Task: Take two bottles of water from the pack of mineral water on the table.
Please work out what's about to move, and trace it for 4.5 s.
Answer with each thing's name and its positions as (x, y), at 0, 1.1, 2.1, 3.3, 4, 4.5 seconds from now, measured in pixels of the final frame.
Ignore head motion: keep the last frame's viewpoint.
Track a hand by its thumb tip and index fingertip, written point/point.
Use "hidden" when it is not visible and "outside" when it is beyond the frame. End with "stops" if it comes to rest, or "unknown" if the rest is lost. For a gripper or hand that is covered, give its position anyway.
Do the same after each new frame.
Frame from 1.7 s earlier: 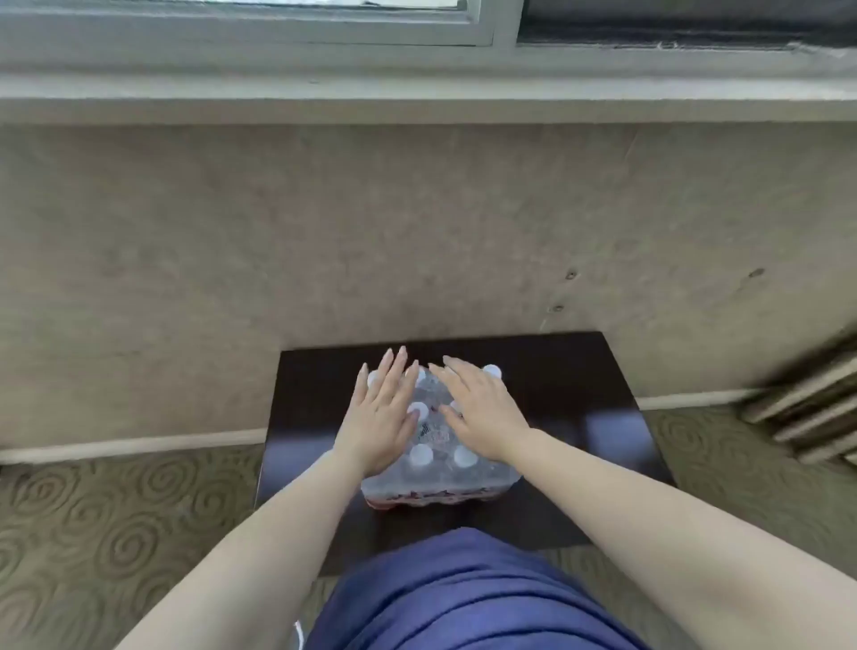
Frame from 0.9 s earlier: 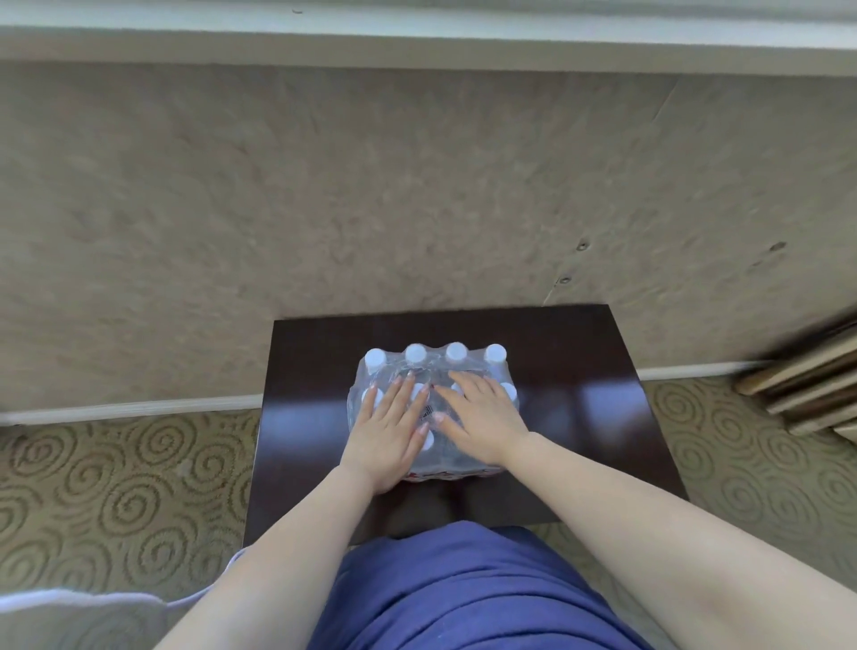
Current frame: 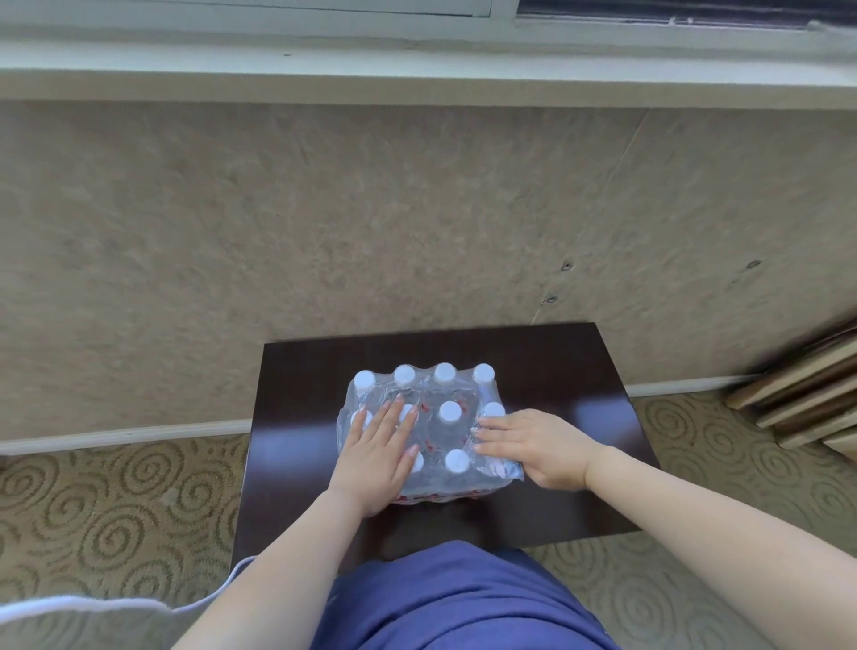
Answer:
clear water bottle with white cap: (410, 422) (409, 423) (408, 422) (393, 364) (376, 366) (352, 346)
clear water bottle with white cap: (449, 421) (449, 421) (449, 421) (444, 424) (447, 419) (447, 329)
left hand: (412, 442)/(411, 401) (405, 419)/(406, 408) (420, 410)/(410, 389) (393, 284)/(394, 287) (374, 284)/(374, 287) (326, 245)/(336, 259)
right hand: (528, 459)/(484, 450) (546, 473)/(482, 442) (539, 459)/(484, 448) (449, 425)/(432, 412) (452, 416)/(453, 390) (453, 254)/(441, 246)

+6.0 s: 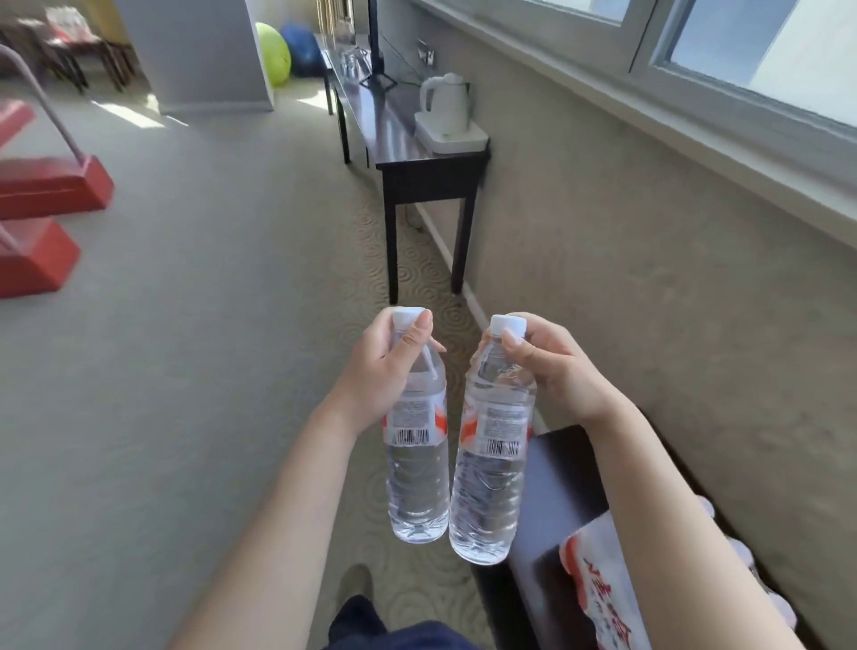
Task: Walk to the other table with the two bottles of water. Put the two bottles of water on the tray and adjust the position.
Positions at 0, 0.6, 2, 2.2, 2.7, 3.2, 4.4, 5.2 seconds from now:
clear water bottle with white cap: (416, 429) (259, 278) (265, 116) (256, 95) (287, 80) (349, 61) (405, 84) (405, 89)
clear water bottle with white cap: (493, 442) (333, 279) (304, 124) (298, 108) (320, 87) (371, 71) (409, 93) (410, 99)
left hand: (429, 310)/(432, 321) (261, 188)/(272, 202) (269, 73)/(274, 83) (265, 55)/(270, 66) (298, 46)/(301, 56) (365, 33)/(368, 43) (414, 64)/(424, 86) (409, 80)/(419, 88)
right hand: (497, 334)/(486, 343) (332, 200)/(333, 216) (302, 85)/(305, 98) (300, 71)/(304, 85) (330, 58)/(330, 63) (382, 47)/(384, 55) (415, 86)/(422, 85) (412, 91)/(423, 93)

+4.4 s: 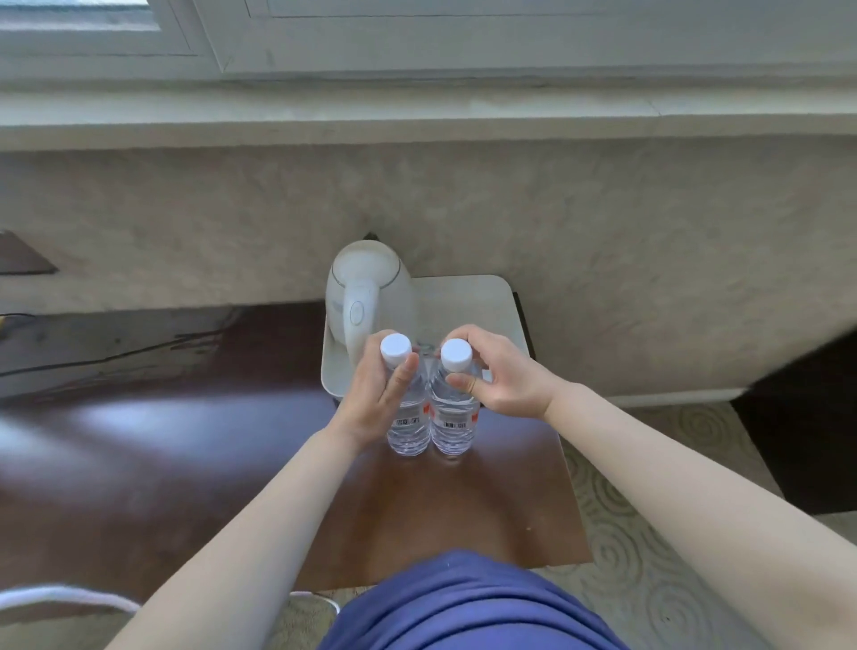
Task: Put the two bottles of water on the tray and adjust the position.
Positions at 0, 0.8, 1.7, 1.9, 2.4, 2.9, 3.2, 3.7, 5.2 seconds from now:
clear water bottle with white cap: (406, 401) (416, 407) (407, 404) (407, 404) (415, 399) (426, 378) (449, 296) (466, 276) (465, 258)
clear water bottle with white cap: (454, 402) (462, 406) (460, 405) (460, 405) (465, 400) (491, 385) (525, 300) (507, 274) (508, 262)
left hand: (417, 348)/(409, 346) (441, 386)/(425, 365) (420, 448)/(398, 349) (405, 446)/(377, 363) (435, 431)/(413, 366) (445, 404)/(419, 343) (469, 325)/(443, 269) (474, 305)/(463, 259) (475, 257)/(455, 234)
right hand: (448, 375)/(449, 352) (456, 389)/(460, 362) (479, 416)/(493, 346) (503, 430)/(521, 357) (456, 431)/(455, 360) (492, 409)/(472, 349) (526, 331)/(514, 273) (504, 299)/(500, 256) (499, 263)/(501, 233)

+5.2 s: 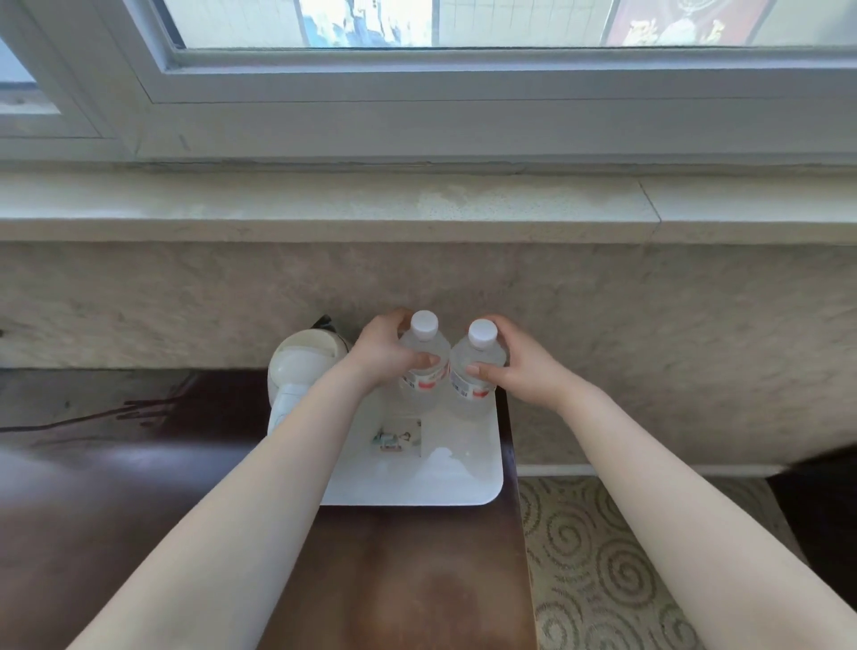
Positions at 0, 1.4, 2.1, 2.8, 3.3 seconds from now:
clear water bottle with white cap: (474, 366) (474, 366) (470, 354) stops
left hand: (436, 358)/(419, 322) (446, 398)/(418, 360) (434, 381)/(415, 352) (436, 383)/(413, 354) (429, 387)/(421, 376)
right hand: (464, 366)/(469, 329) (460, 409)/(475, 352) (453, 380)/(476, 351) (452, 381)/(476, 349) (456, 380)/(463, 344)

